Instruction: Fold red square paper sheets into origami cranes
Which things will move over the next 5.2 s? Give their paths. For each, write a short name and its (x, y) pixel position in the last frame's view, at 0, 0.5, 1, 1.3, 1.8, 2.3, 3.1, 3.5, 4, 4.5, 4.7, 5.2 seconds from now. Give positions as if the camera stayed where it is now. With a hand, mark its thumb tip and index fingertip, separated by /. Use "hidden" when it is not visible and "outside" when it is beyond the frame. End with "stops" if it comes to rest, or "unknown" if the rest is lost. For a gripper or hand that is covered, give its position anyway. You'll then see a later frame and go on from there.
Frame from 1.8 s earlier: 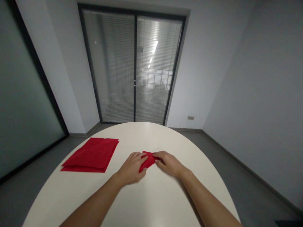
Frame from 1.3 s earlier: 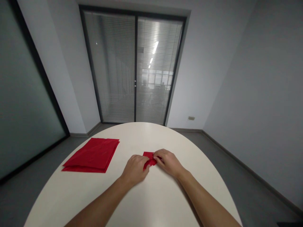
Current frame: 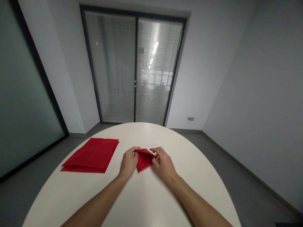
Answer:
folded red origami paper: (144, 159) (145, 160) (146, 160) (148, 163) (149, 165) (144, 164) (147, 165) (148, 162) (149, 160) stops
left hand: (137, 152)/(142, 149) (139, 154)/(141, 150) (143, 162)/(148, 158) (145, 166)/(152, 160) (146, 171)/(151, 158) (146, 172)/(143, 156) (143, 170)/(147, 158) (141, 165)/(147, 161) (143, 167)/(147, 163) (145, 167)/(147, 163) (144, 166)/(147, 164) (145, 168)/(146, 166)
right hand: (156, 159)/(149, 151) (152, 164)/(144, 158) (150, 164)/(146, 164) (153, 163)/(147, 157) (154, 167)/(150, 155) (149, 169)/(148, 157) (150, 167)/(150, 156) (153, 172)/(151, 156) (157, 171)/(152, 165) (156, 168)/(152, 162) (156, 166)/(151, 164) (158, 163)/(153, 166)

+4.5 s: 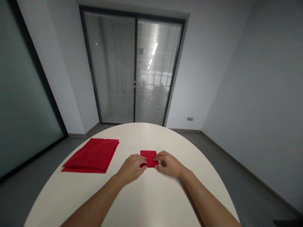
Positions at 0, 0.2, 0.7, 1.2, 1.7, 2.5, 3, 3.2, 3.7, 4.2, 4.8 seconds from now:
right hand: (156, 166)/(152, 162) (156, 165)/(151, 163) (158, 162)/(154, 165) (158, 165)/(155, 166) (157, 162)/(155, 164) (159, 165)/(153, 162) (157, 159)/(153, 160) (156, 160)/(152, 156) (154, 158)/(152, 155) (150, 164)/(147, 162) (152, 165)/(147, 162)

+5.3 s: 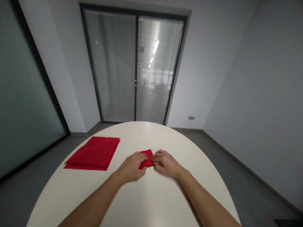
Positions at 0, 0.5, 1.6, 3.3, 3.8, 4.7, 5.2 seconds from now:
left hand: (145, 168)/(150, 160) (144, 164)/(148, 160) (142, 157)/(146, 156) (144, 164)/(149, 162) (148, 166)/(150, 161) (149, 165)/(151, 162) (149, 168)/(153, 162)
right hand: (155, 164)/(150, 165) (153, 164)/(151, 165) (153, 160)/(154, 163) (159, 165)/(154, 166) (157, 164)/(154, 164) (154, 165)/(150, 166) (155, 162)/(150, 154)

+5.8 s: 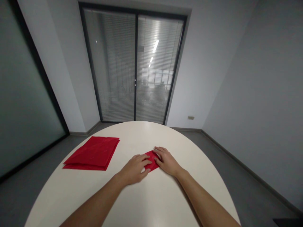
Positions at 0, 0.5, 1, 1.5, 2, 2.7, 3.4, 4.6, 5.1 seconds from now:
left hand: (150, 169)/(154, 164) (149, 169)/(152, 154) (148, 167)/(151, 153) (148, 168)/(151, 153) (147, 167)/(150, 152) (144, 156)/(144, 148) (142, 154)/(144, 155) (144, 155)/(147, 153) (147, 157)/(147, 148)
right hand: (157, 159)/(152, 151) (157, 158)/(156, 159) (159, 161)/(155, 160) (159, 160)/(156, 162) (163, 162)/(155, 163) (161, 162)/(159, 163) (158, 157)/(158, 158) (154, 151)/(153, 148) (158, 150)/(156, 147)

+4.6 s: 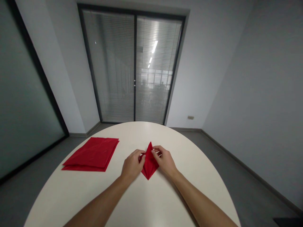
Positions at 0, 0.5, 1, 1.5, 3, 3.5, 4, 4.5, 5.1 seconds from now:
folded red origami paper: (149, 163) (152, 162) (152, 162) (151, 163) (151, 159) (151, 157) (150, 156) (153, 158) (153, 158)
left hand: (143, 155)/(146, 154) (146, 158)/(146, 149) (145, 162)/(144, 147) (145, 156)/(149, 154) (142, 161)/(143, 162) (142, 160)/(144, 161) (142, 160)/(145, 152) (143, 161)/(146, 159) (143, 161)/(145, 162)
right hand: (153, 151)/(152, 149) (157, 151)/(155, 148) (159, 149)/(158, 149) (158, 149)/(158, 148) (163, 157)/(159, 158) (157, 154)/(158, 142) (153, 154)/(154, 151) (157, 148)/(157, 151) (158, 152)/(159, 153)

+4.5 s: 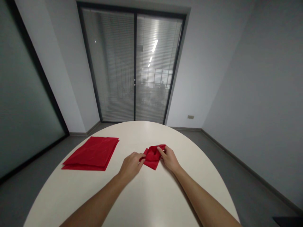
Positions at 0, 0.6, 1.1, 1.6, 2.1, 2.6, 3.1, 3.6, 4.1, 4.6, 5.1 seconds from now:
left hand: (143, 160)/(146, 158) (143, 160)/(145, 161) (145, 161)/(146, 161) (149, 165)/(152, 158) (150, 168)/(153, 164) (149, 166)/(153, 163) (151, 168)/(155, 165) (147, 163)/(148, 163) (144, 162)/(147, 160) (140, 161)/(147, 158) (140, 161)/(147, 158)
right hand: (157, 147)/(157, 150) (158, 151)/(159, 152) (156, 152)/(155, 147) (157, 151)/(160, 153) (160, 151)/(160, 149) (156, 158)/(157, 149) (156, 155)/(157, 146) (159, 153)/(157, 147) (157, 155)/(154, 153) (156, 157)/(157, 158) (154, 160)/(156, 161)

